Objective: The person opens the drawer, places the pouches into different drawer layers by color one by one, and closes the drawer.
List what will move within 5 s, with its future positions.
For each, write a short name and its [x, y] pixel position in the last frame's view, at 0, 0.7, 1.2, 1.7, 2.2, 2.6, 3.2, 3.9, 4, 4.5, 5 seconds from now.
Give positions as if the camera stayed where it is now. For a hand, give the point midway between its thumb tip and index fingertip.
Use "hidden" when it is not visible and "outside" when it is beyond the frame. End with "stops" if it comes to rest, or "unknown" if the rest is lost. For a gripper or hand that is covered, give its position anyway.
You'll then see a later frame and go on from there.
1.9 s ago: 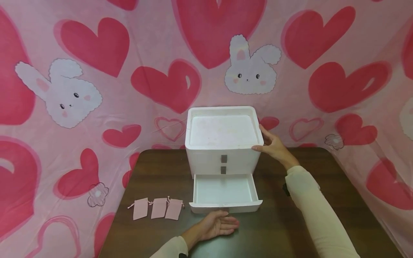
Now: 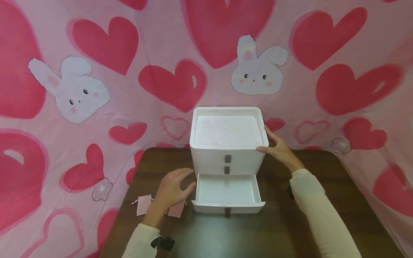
pink drawstring pouch: [143, 205] [143, 205] [145, 202] [146, 203] [146, 203] [145, 201] [147, 194] [157, 184] [160, 182] [179, 178] [195, 179]
left hand: [193, 179] [153, 186] [147, 201] [148, 203] [148, 204] [146, 204] [146, 197] [159, 186] [162, 185] [182, 181] [200, 181]

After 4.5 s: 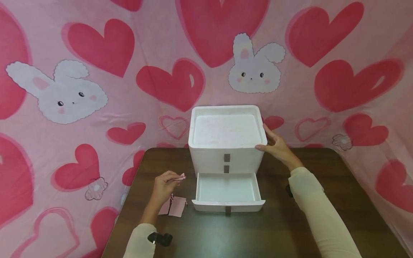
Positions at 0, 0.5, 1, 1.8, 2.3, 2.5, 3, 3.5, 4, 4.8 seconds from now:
pink drawstring pouch: [177, 178] [193, 179] [207, 180] [210, 184] [218, 190] stops
left hand: [180, 182] [199, 181] [213, 184] [216, 187] [215, 184] [214, 187] [198, 189] [180, 190] [166, 198] [163, 206]

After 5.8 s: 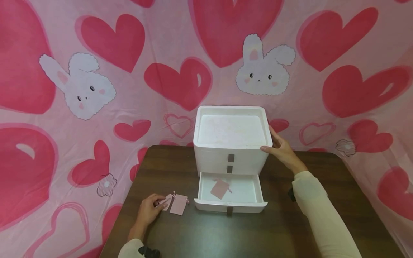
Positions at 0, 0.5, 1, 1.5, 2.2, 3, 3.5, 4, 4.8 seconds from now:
pink drawstring pouch: [165, 201] [166, 202] [164, 199] [170, 192] [187, 186] [208, 183] [211, 184] [211, 185] [216, 194]
left hand: [164, 204] [162, 204] [161, 201] [167, 193] [185, 186] [206, 183] [211, 184] stops

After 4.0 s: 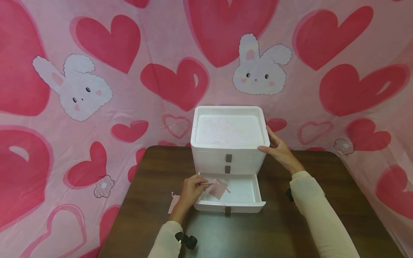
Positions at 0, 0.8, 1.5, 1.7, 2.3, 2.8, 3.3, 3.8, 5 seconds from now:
pink drawstring pouch: [209, 185] [214, 195] stops
left hand: [209, 186] [210, 185] [210, 184] [209, 184] [202, 184] [193, 186] [180, 193] [175, 198] [179, 206]

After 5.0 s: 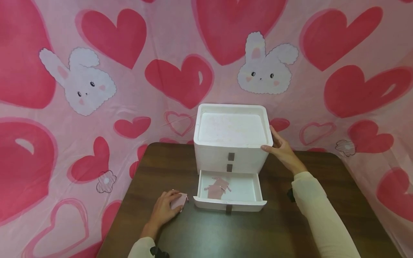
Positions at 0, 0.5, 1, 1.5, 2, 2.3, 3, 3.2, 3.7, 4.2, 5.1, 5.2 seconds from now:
pink drawstring pouch: [179, 201] [179, 201] [179, 202] [181, 195] [185, 190] [189, 187] [205, 182] [208, 181] [226, 180] [244, 181] [243, 183] [243, 184]
left hand: [181, 203] [180, 206] [179, 206] [180, 199] [186, 193] [190, 190] [207, 185] [212, 183] [230, 183] [246, 184] stops

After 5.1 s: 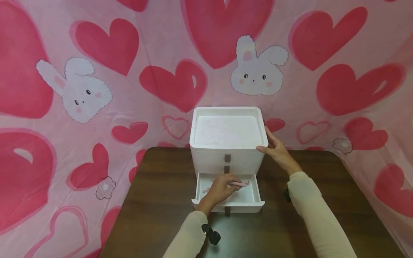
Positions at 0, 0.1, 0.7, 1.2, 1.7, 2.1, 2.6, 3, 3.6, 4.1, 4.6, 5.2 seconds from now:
pink drawstring pouch: [239, 184] [239, 185] [237, 194] stops
left hand: [243, 188] [243, 188] [242, 187] [239, 187] [224, 185] [211, 184] [212, 195] [219, 207] [226, 217] [230, 220] [231, 218] [232, 212]

